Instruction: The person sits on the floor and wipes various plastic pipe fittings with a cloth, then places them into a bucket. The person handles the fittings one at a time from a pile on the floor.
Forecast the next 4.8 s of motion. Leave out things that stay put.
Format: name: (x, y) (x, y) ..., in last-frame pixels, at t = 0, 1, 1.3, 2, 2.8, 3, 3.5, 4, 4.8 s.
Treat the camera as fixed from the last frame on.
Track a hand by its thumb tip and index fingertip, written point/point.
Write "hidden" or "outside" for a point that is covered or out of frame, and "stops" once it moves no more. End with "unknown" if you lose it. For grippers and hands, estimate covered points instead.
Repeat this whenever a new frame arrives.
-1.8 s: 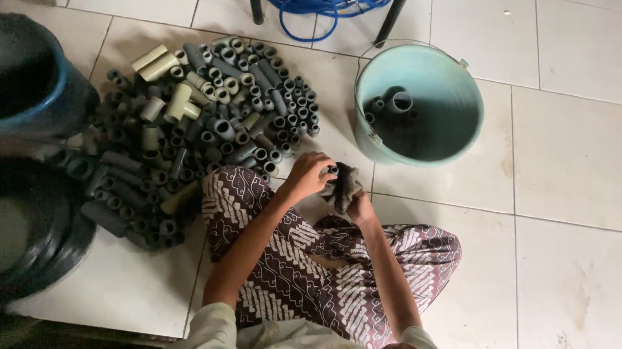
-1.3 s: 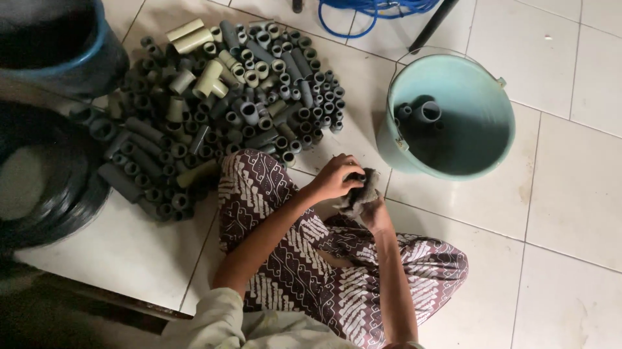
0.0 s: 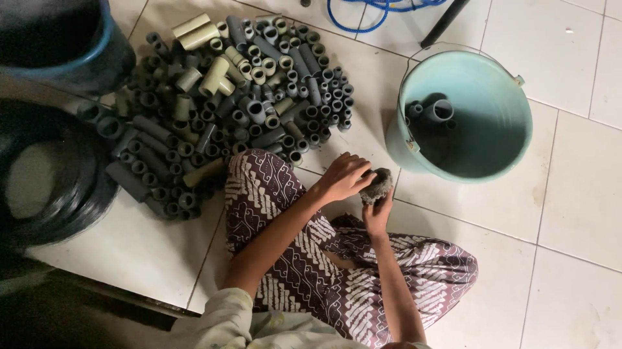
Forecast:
left hand: (373, 174)/(366, 175) (367, 183)/(366, 178) (372, 178)/(369, 187) (364, 183)/(363, 176) (365, 179)/(358, 195) (360, 173)/(354, 189) (366, 182)/(363, 174) (370, 173)/(355, 189) (368, 186)/(368, 179)
right hand: (371, 198)/(384, 174) (384, 184)/(380, 186) (384, 193)/(382, 187) (374, 189)/(372, 180) (381, 196)/(375, 201) (377, 189)/(372, 187) (376, 194)/(378, 184) (378, 188)/(376, 191) (375, 197)/(371, 187)

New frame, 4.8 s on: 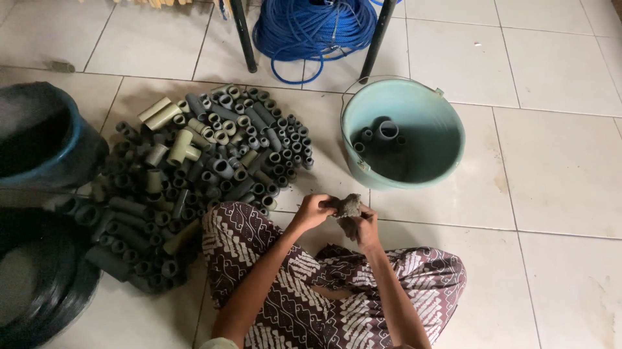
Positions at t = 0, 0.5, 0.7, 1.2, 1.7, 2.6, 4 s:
dirty gray cloth: (349, 211) (343, 216) (341, 220) (344, 218) (340, 220) (339, 213) (342, 211)
small gray pipe fitting: (332, 204) (341, 195) (341, 195) (340, 199) (332, 213) (337, 192) hidden
left hand: (339, 211)/(338, 205) (344, 203)/(340, 196) (342, 203)/(339, 192) (337, 198)/(340, 191) (333, 202)/(326, 215) (332, 193)/(329, 202) (352, 148)/(356, 150)
right hand: (348, 220)/(342, 211) (337, 215)/(337, 201) (346, 224)/(337, 211) (344, 211)/(343, 218) (340, 224)/(347, 229) (344, 201)/(335, 207) (346, 198)/(336, 204)

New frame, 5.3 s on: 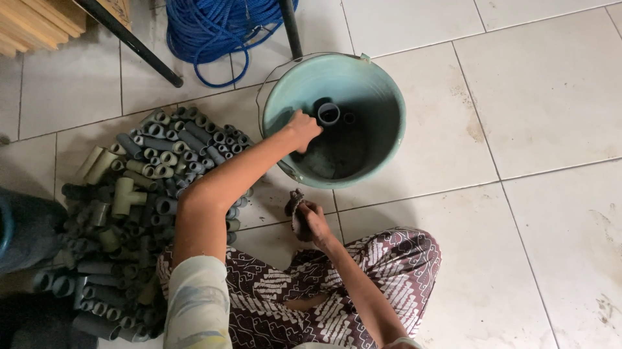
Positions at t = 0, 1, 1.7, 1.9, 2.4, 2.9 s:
left hand: (302, 144)/(318, 131) (318, 146)/(316, 148) (315, 144)/(313, 144) (316, 141)/(312, 145) (314, 141)/(313, 144) (314, 140)/(324, 133)

